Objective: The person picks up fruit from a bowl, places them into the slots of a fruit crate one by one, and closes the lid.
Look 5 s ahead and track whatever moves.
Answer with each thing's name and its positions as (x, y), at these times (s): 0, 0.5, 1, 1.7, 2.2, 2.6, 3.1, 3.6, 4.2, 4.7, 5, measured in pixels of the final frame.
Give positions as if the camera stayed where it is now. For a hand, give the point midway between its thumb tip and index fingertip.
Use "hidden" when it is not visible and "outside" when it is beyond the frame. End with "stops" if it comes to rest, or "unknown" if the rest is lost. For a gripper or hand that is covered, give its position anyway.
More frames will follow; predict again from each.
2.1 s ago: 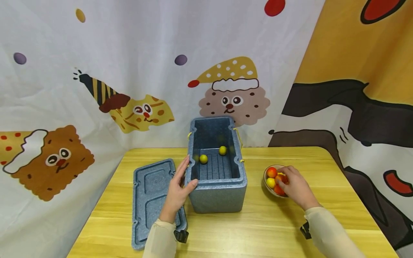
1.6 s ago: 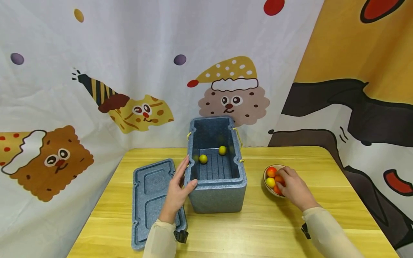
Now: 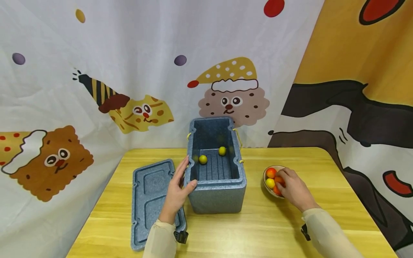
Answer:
small orange fruit: (279, 180) (279, 180) (279, 180) (264, 160) (244, 151) (231, 151) (222, 156) (220, 159) (224, 157) stops
right hand: (278, 181) (278, 181) (278, 181) (263, 161) (243, 153) (230, 153) (219, 159) (217, 161) (217, 162) (221, 156) (233, 149)

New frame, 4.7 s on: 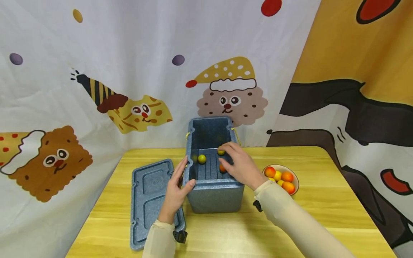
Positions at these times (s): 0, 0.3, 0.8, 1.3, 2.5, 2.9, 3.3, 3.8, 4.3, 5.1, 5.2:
red-orange fruit: (288, 187) (288, 187) (288, 187) (288, 187) (289, 187) (289, 187) (288, 187) (289, 185) (292, 171) (262, 144) (258, 141)
right hand: (219, 155) (231, 149) (264, 152) (293, 170) (288, 187) (288, 187) (288, 187) (289, 186) (294, 170) (262, 144) (257, 141)

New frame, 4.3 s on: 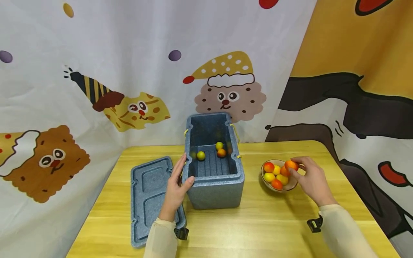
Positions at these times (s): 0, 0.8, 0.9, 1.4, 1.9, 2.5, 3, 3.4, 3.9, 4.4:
red-orange fruit: (291, 166) (261, 140) (257, 137) (237, 136) (231, 144) (222, 150) (216, 155) (214, 152) (212, 149) (212, 149)
right hand: (293, 166) (261, 140) (256, 137) (235, 138) (227, 145) (217, 152) (212, 156) (212, 161) stops

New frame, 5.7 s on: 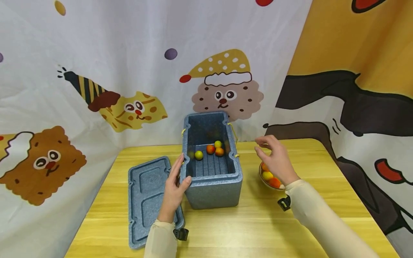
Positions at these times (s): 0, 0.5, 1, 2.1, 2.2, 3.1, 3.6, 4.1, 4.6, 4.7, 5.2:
red and yellow fruit: (265, 166) (265, 166) (266, 166) (266, 167) (267, 167) (267, 152) (262, 144) (250, 139) (240, 137) (239, 136) (227, 144)
right hand: (256, 145) (267, 160) (266, 165) (265, 168) (266, 168) (266, 151) (261, 143) (248, 140) (238, 137) (236, 137) (224, 145)

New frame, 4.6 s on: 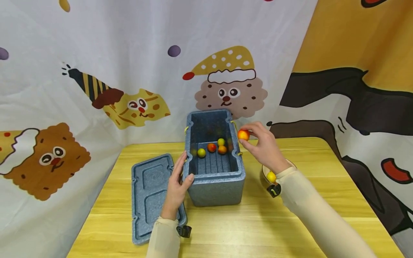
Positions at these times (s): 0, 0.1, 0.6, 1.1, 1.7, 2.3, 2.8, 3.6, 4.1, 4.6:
red and yellow fruit: (243, 135) (242, 134) (230, 142) (219, 149) (215, 152) (211, 154) stops
right hand: (241, 136) (239, 135) (227, 143) (215, 150) (212, 153) (210, 154) (213, 155) (240, 146) (262, 152) (282, 162)

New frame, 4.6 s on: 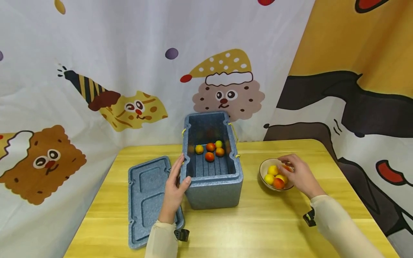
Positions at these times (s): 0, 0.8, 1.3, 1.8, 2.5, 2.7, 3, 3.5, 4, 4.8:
orange fruit with red blush: (286, 168) (283, 171) (282, 170) (282, 170) (283, 168) (284, 164) (280, 157) (269, 150) (258, 145) (232, 142)
right hand: (280, 164) (281, 172) (281, 172) (281, 172) (283, 169) (284, 164) (280, 157) (269, 150) (257, 145) (231, 141)

